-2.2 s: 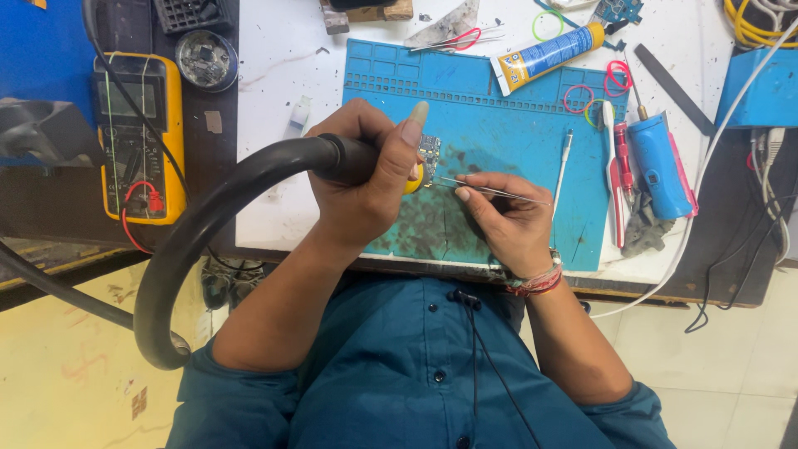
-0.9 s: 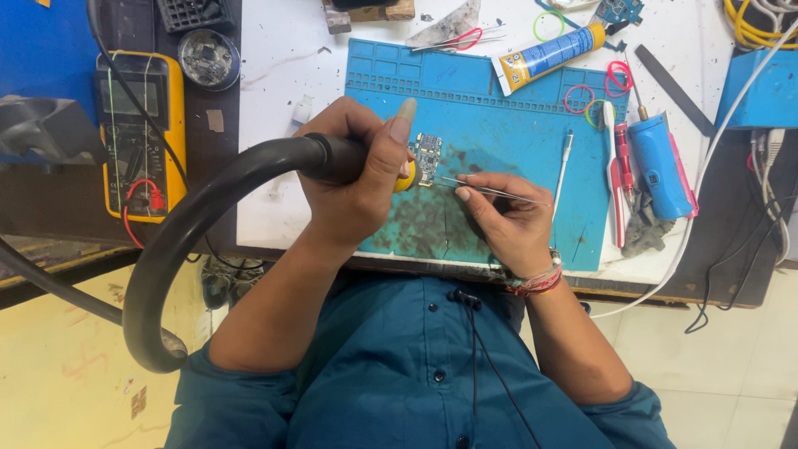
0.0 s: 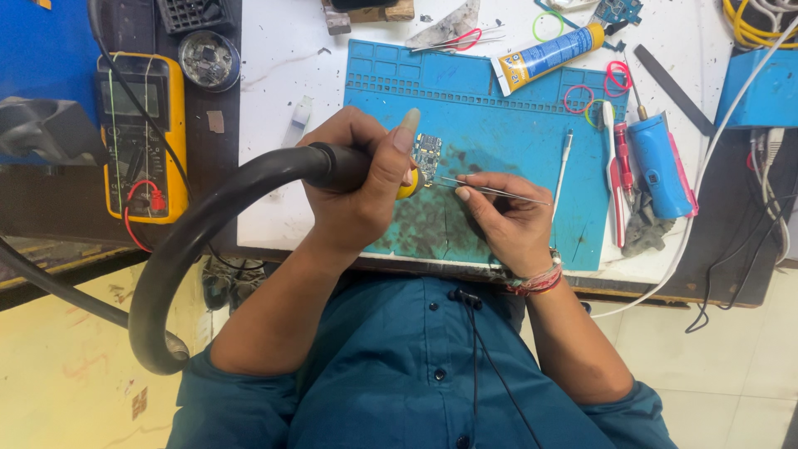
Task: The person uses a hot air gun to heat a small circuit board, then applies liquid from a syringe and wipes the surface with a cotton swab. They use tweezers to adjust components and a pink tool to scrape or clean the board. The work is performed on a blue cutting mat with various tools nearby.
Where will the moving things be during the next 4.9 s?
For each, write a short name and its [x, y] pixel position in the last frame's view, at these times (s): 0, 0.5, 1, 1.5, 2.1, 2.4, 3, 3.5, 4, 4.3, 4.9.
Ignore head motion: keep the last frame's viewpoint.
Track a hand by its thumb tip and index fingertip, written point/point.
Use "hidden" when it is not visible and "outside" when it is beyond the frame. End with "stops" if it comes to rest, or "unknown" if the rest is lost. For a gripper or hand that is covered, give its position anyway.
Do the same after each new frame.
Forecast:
black and yellow hot air gun: [357, 170] [359, 166] [360, 163] [354, 161] [350, 165] [342, 172] [263, 245] [196, 271] [193, 273] [183, 284] outside
silver tweezers: [490, 190] [490, 189] [489, 190] [490, 189] [491, 189] [492, 189] [498, 189] [488, 192] [490, 193] [512, 178] [513, 179]
tiny silver connector: hidden hidden hidden hidden hidden hidden [422, 180] [422, 180] [422, 180] [449, 152] [449, 151]
left hand: [403, 133]/[391, 161] [407, 130]/[391, 158] [410, 127]/[394, 155] [403, 124]/[388, 152] [400, 126]/[385, 154] [393, 130]/[378, 155] [265, 211]/[268, 229] [174, 249]/[192, 259] [177, 249]/[192, 259] [163, 267]/[185, 273] outside/[22, 247]
right hand: [464, 193]/[466, 179] [465, 192]/[467, 178] [464, 193]/[466, 179] [464, 192]/[466, 178] [465, 192]/[466, 178] [465, 192]/[468, 178] [468, 191]/[470, 176] [459, 193]/[463, 177] [462, 191]/[466, 176] [489, 173]/[497, 160] [491, 174]/[501, 161]

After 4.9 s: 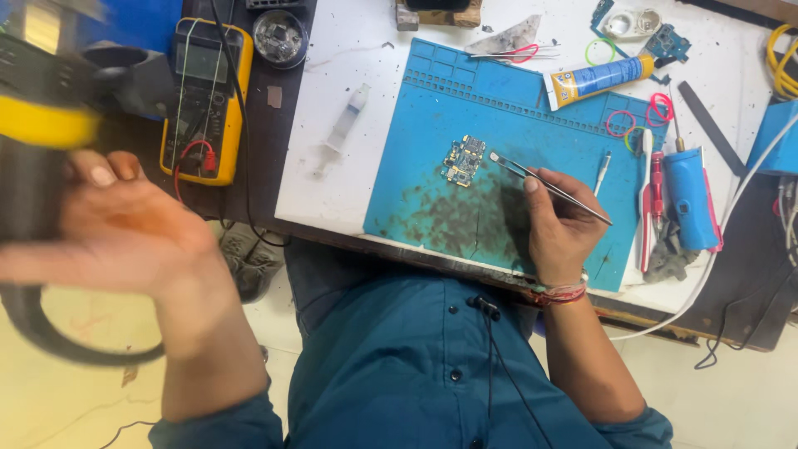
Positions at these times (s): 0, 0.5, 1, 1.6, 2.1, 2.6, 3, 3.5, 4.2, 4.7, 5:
black and yellow hot air gun: [35, 156] [110, 76] [126, 89] stops
silver tweezers: [554, 190] [550, 190] [553, 190] [562, 189] [557, 190] [562, 186] [541, 123] stops
tiny silver connector: [494, 156] [495, 154] [494, 155] [500, 154] [500, 156] [514, 144] [516, 137] stops
left hand: [3, 222]/[87, 183] [77, 130]/[143, 136] [320, 180]/[312, 166] [461, 195]/[463, 133] [458, 195]/[462, 130] [459, 194]/[463, 132] [458, 197]/[467, 137] [459, 204]/[471, 144] stops
right hand: [533, 182]/[544, 171] [526, 185]/[535, 172] [530, 185]/[542, 172] [543, 182]/[553, 172] [537, 184]/[545, 176] [543, 176]/[552, 165] [547, 154]/[583, 123] outside [453, 7]/outside outside/[474, 11] [441, 9]/outside

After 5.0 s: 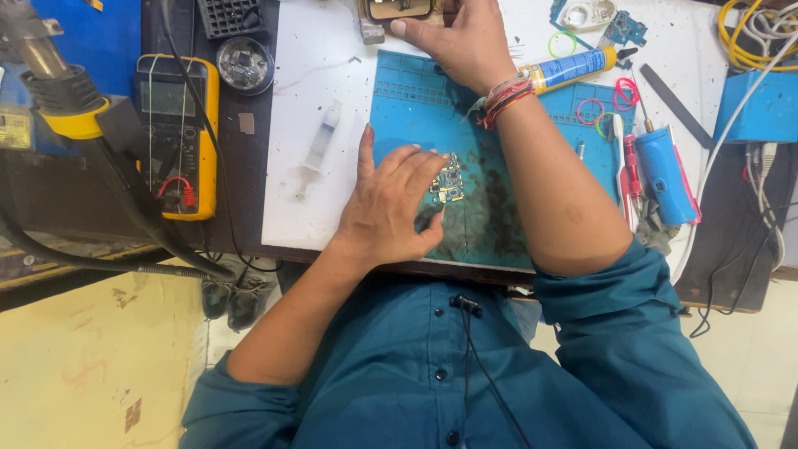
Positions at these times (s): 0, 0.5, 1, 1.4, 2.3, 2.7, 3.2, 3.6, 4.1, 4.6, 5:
silver tweezers: [509, 125] [509, 125] [509, 125] [509, 125] [509, 125] [514, 132] [557, 179] [549, 209] [539, 224] [536, 215] hidden
clear plastic syringe: [319, 142] [319, 142] [319, 142] [319, 142] [319, 142] [319, 142] [319, 142] [319, 142] [319, 142] [411, 181] [393, 178]
left hand: [436, 218]/[443, 156] [437, 218]/[443, 157] [437, 218]/[441, 158] [385, 182]/[368, 140] [379, 8]/outside [350, 157]/[309, 115] [342, 157]/[311, 129] [422, 44]/outside [333, 155]/[295, 123] [413, 191]/[403, 170] [399, 191]/[387, 170]
right hand: [399, 25]/[413, 2] [398, 5]/[424, 19] [431, 17]/outside [527, 169]/[554, 138] [518, 187]/[541, 169] [545, 176]/[551, 175] [551, 168]/[559, 162] [537, 195]/[543, 183] [527, 217]/[535, 204] [522, 213]/[532, 192] [475, 119]/[470, 86]

